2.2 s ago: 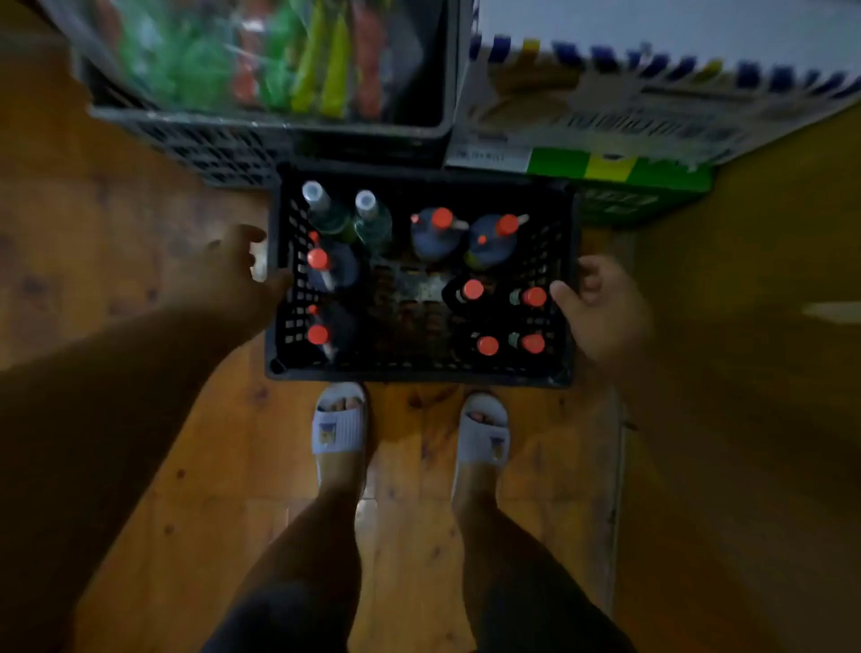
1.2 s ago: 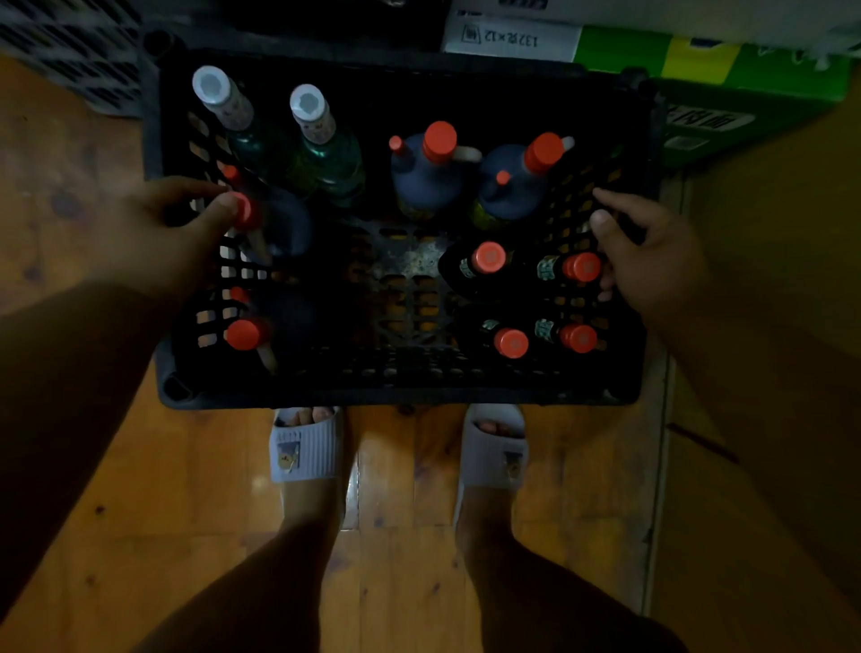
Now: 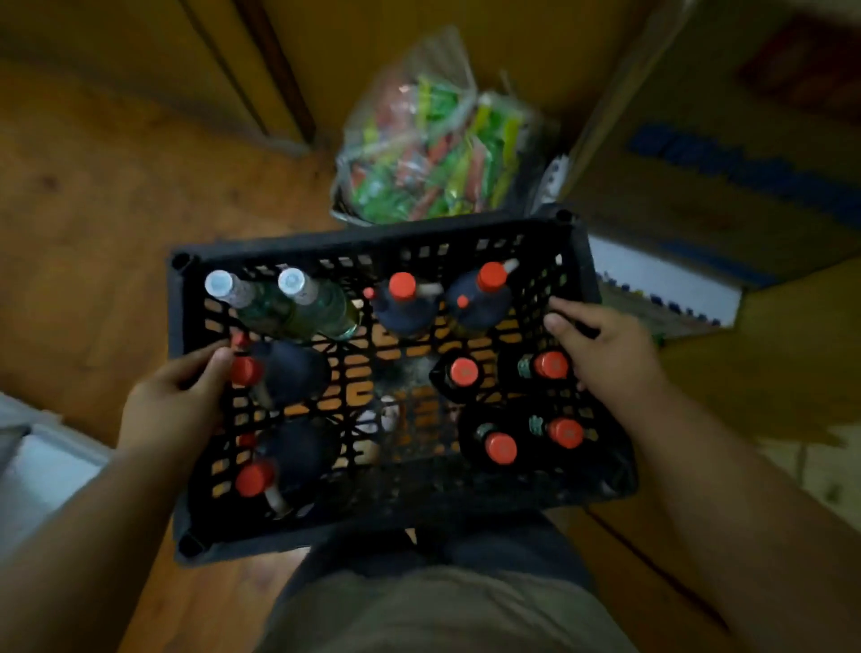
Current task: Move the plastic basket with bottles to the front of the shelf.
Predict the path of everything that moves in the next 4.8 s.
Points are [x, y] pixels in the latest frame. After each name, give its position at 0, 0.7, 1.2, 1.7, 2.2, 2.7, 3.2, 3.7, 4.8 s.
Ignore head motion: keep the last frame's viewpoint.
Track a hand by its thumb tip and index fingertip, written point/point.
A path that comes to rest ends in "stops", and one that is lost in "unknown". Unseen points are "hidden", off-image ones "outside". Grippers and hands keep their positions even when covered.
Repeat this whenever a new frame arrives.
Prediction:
black plastic basket: [397, 388] [242, 645] outside outside outside outside outside outside outside
large red-capped soy sauce jug: [285, 373] outside outside outside outside outside outside outside outside
large red-capped soy sauce jug: [293, 458] outside outside outside outside outside outside outside outside
large red-capped soy sauce jug: [405, 306] outside outside outside outside outside outside outside outside
large red-capped soy sauce jug: [479, 299] [151, 579] outside outside outside outside outside outside outside
clear white-capped glass bottle: [258, 304] outside outside outside hidden hidden outside outside outside
clear white-capped glass bottle: [324, 306] outside outside outside hidden hidden outside outside outside
left hand: [227, 344]/[237, 340] outside outside outside outside unknown
right hand: [551, 315]/[551, 297] [186, 530]/[193, 476] outside outside outside outside outside outside outside

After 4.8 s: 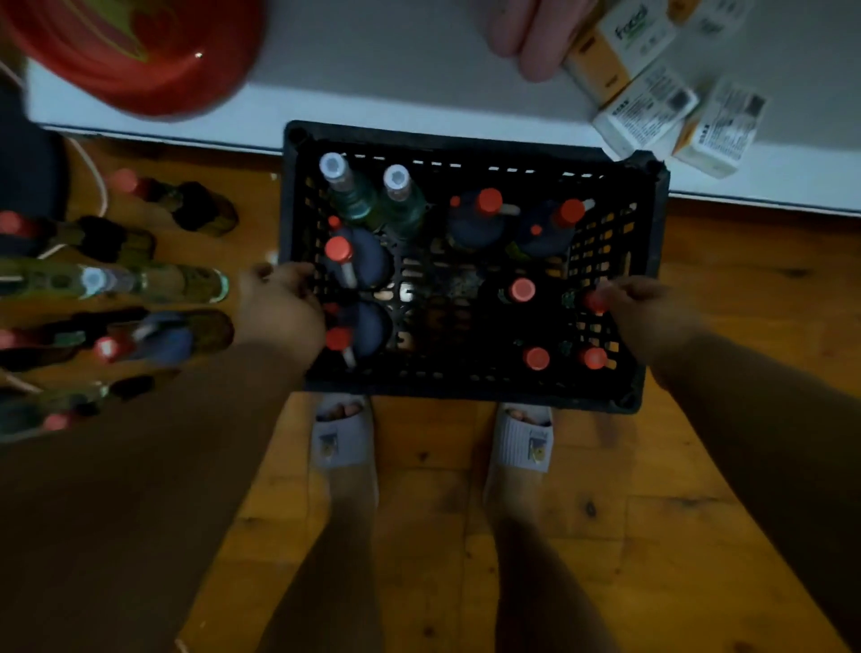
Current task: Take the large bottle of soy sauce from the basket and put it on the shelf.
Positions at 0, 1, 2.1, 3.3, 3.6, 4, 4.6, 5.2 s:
black plastic basket: [468, 269] [507, 258] stops
clear white-capped glass bottle: [351, 193] [379, 207] stops
clear white-capped glass bottle: [401, 205] [379, 220] [379, 220] hidden hidden hidden hidden hidden
left hand: [307, 292]/[312, 279] [349, 270]/[338, 269] unknown
right hand: [598, 277]/[594, 296] [369, 339]/[378, 343] unknown

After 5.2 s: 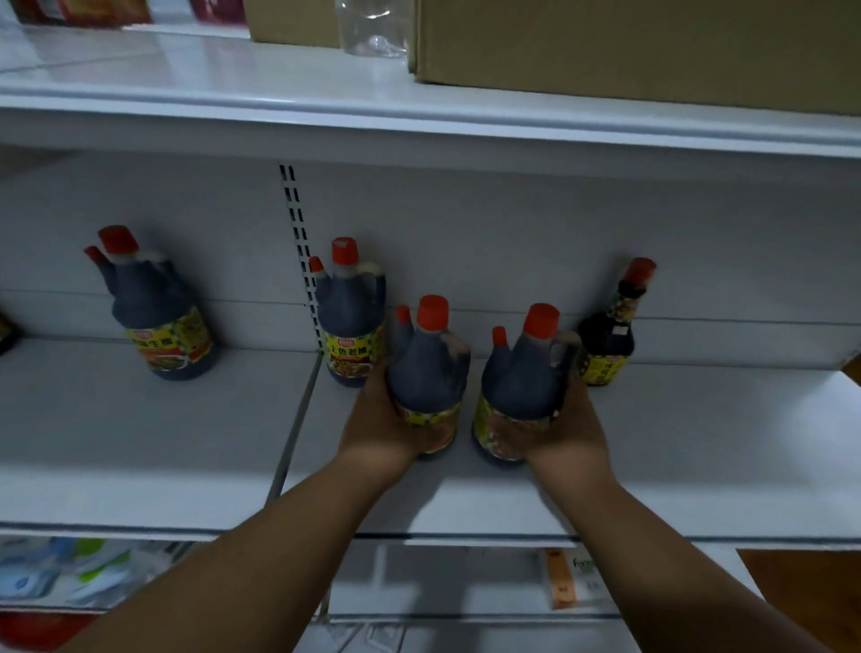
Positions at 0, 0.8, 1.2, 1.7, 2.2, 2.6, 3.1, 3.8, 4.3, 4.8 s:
large red-capped soy sauce jug: [426, 381] [445, 317] [446, 312] [444, 312] [447, 319] [447, 327] stops
large red-capped soy sauce jug: [519, 390] [533, 327] [530, 323] [529, 322] [532, 321] [531, 328] stops
left hand: [452, 431]/[410, 364] [484, 361]/[419, 328] [477, 364]/[417, 322] [473, 362]/[414, 322] [472, 388]/[415, 353] [483, 453]/[437, 407] outside outside outside outside
right hand: [483, 414]/[525, 368] [512, 349]/[554, 313] [512, 353]/[563, 315] [512, 353]/[555, 321] [509, 380]/[565, 349] [512, 441]/[536, 388] outside/[314, 588] outside outside outside

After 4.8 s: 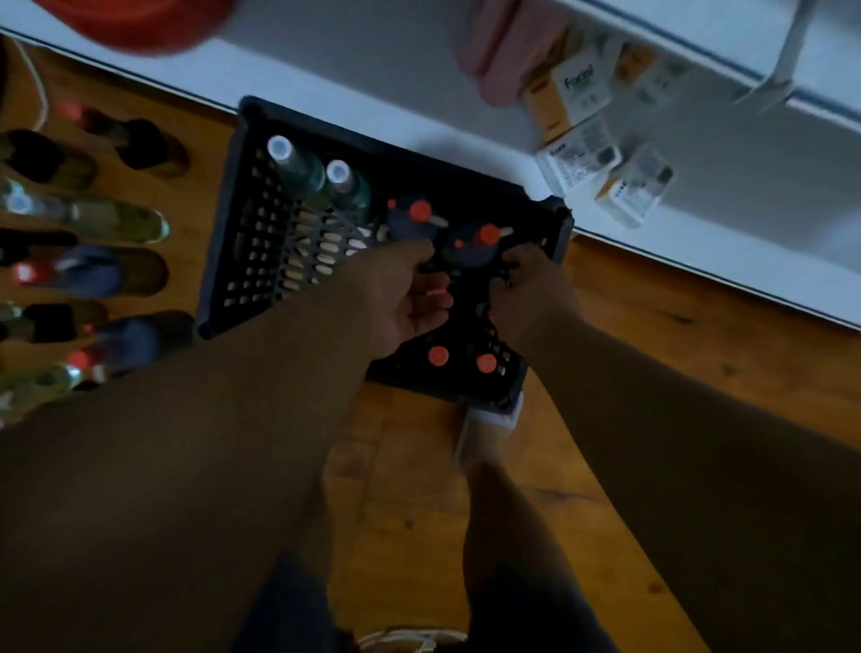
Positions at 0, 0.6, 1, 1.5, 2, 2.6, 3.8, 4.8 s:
large red-capped soy sauce jug: [413, 222] [413, 222] [431, 223] hidden hidden hidden hidden hidden
large red-capped soy sauce jug: [475, 244] [480, 243] [498, 253] hidden hidden hidden hidden hidden
left hand: [432, 249]/[442, 264] [451, 224]/[462, 230] [440, 226]/[438, 239] unknown
right hand: [501, 277]/[505, 257] [489, 255]/[505, 231] [504, 246]/[514, 260] unknown

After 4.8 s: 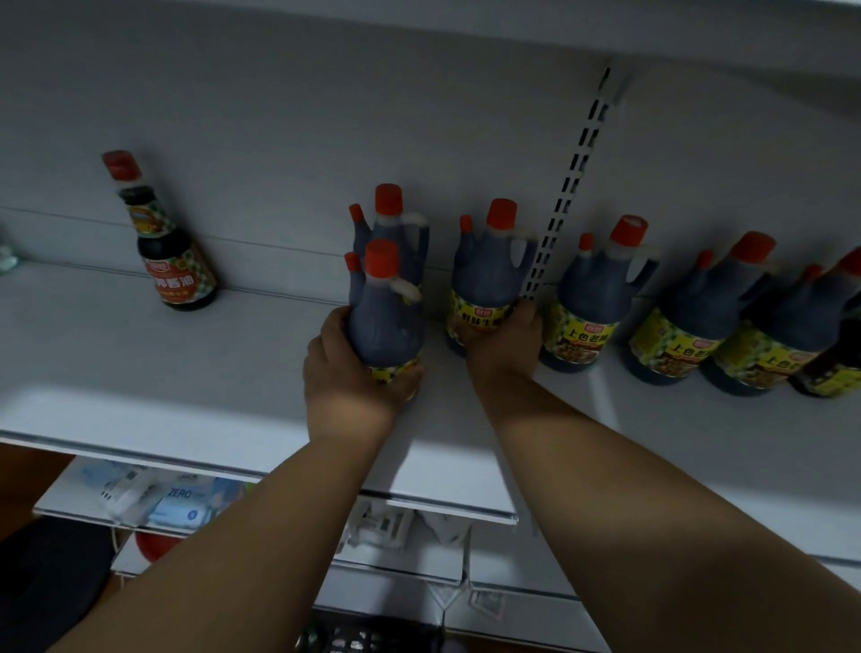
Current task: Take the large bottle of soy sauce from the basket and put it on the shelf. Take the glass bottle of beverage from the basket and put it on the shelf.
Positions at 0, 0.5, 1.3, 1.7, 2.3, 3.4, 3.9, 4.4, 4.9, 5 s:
left hand: [421, 372]/[352, 312] [399, 391]/[346, 323] [373, 383]/[345, 339] [380, 384]/[347, 335] [355, 402]/[346, 348] outside/[185, 618] outside outside [281, 633]/[275, 621] [277, 637]/[274, 630]
right hand: [453, 322]/[508, 306] [449, 336]/[474, 337] [403, 337]/[401, 328] [409, 338]/[404, 328] [403, 344]/[404, 335] [234, 622]/[279, 556] outside outside [286, 635]/[300, 627] [290, 637]/[301, 632]

